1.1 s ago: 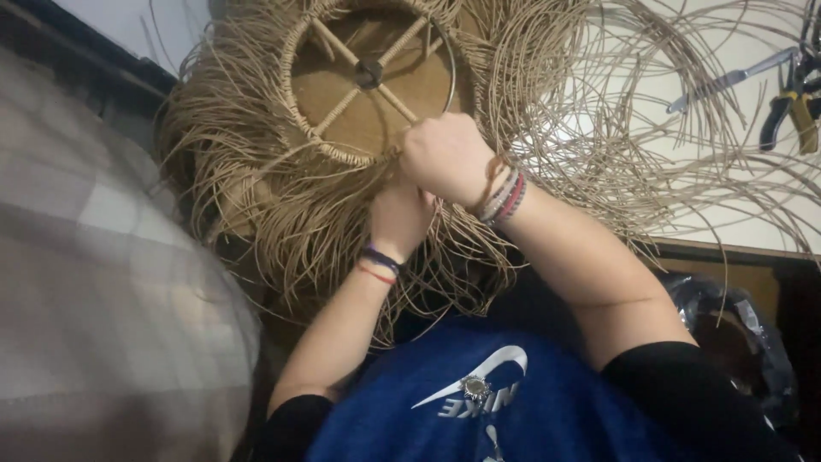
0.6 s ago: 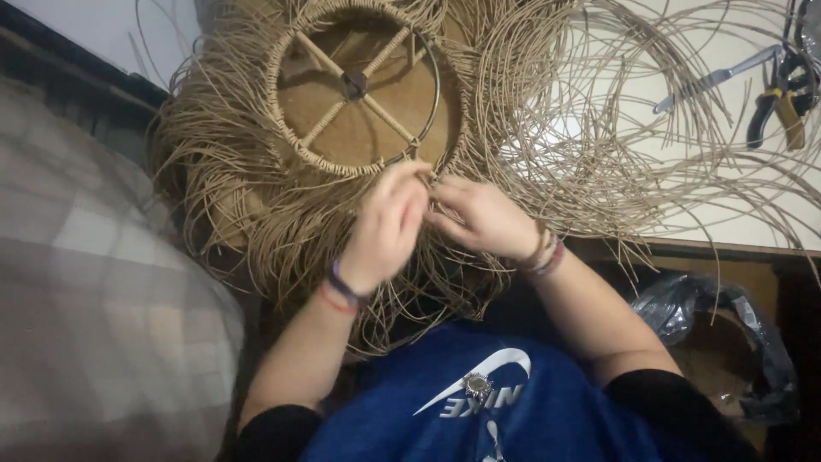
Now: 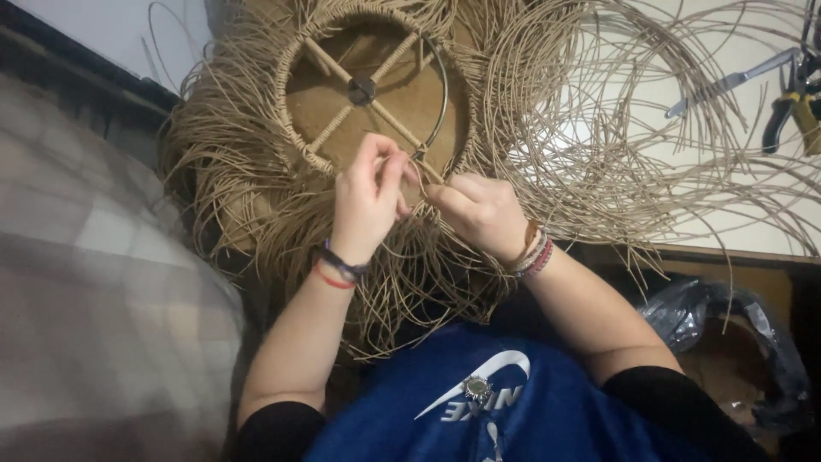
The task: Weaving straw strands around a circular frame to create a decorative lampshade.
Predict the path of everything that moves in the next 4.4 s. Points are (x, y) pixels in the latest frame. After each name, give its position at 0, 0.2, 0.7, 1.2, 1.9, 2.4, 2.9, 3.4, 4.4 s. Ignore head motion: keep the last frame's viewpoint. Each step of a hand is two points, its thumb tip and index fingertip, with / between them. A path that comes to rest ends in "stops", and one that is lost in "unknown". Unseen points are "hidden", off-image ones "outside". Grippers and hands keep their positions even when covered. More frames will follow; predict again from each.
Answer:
thin tan straw strand: (418, 177) (418, 171) (401, 226) (244, 200) (383, 157) (407, 206) (414, 244) hidden hidden
left hand: (400, 153)/(400, 156) (410, 146)/(402, 149) (389, 212)/(398, 201) (407, 257)/(396, 205) (292, 67)/(306, 117) (376, 180)/(398, 207) (414, 223)/(411, 243) (376, 268)/(363, 273) (533, 154)/(540, 168)
right hand: (433, 196)/(425, 193) (449, 184)/(429, 174) (426, 204)/(416, 212) (418, 205)/(409, 210) (428, 210)/(429, 212) (421, 213)/(406, 215) (433, 262)/(422, 250) (518, 257)/(511, 238) (663, 193)/(627, 163)

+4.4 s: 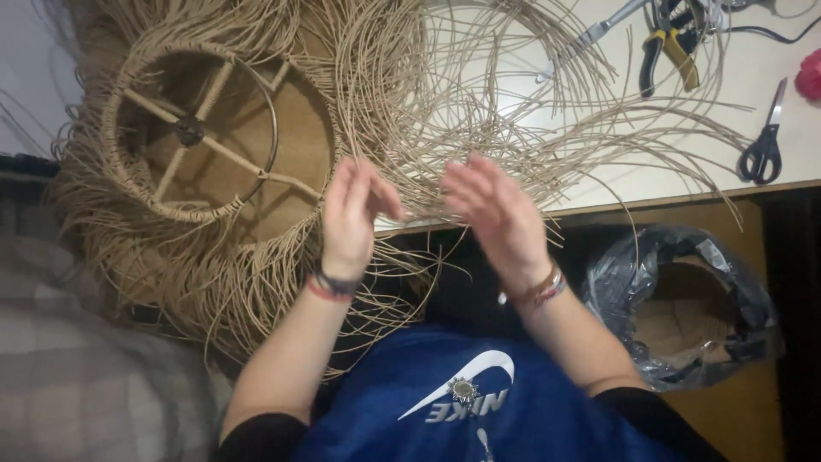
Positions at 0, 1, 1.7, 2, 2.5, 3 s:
thin tan straw strand: hidden (418, 269) (397, 280) (397, 279) (389, 305) hidden
left hand: (362, 165)/(375, 176) (387, 193)/(412, 203) (382, 250)/(403, 242) (392, 261)/(397, 250) (397, 266)/(401, 263) (428, 329)/(447, 276)
right hand: (493, 178)/(470, 151) (459, 283)/(441, 263) (408, 297)/(397, 314) (410, 294)/(393, 301) (405, 283)/(407, 316) (434, 313)/(439, 316)

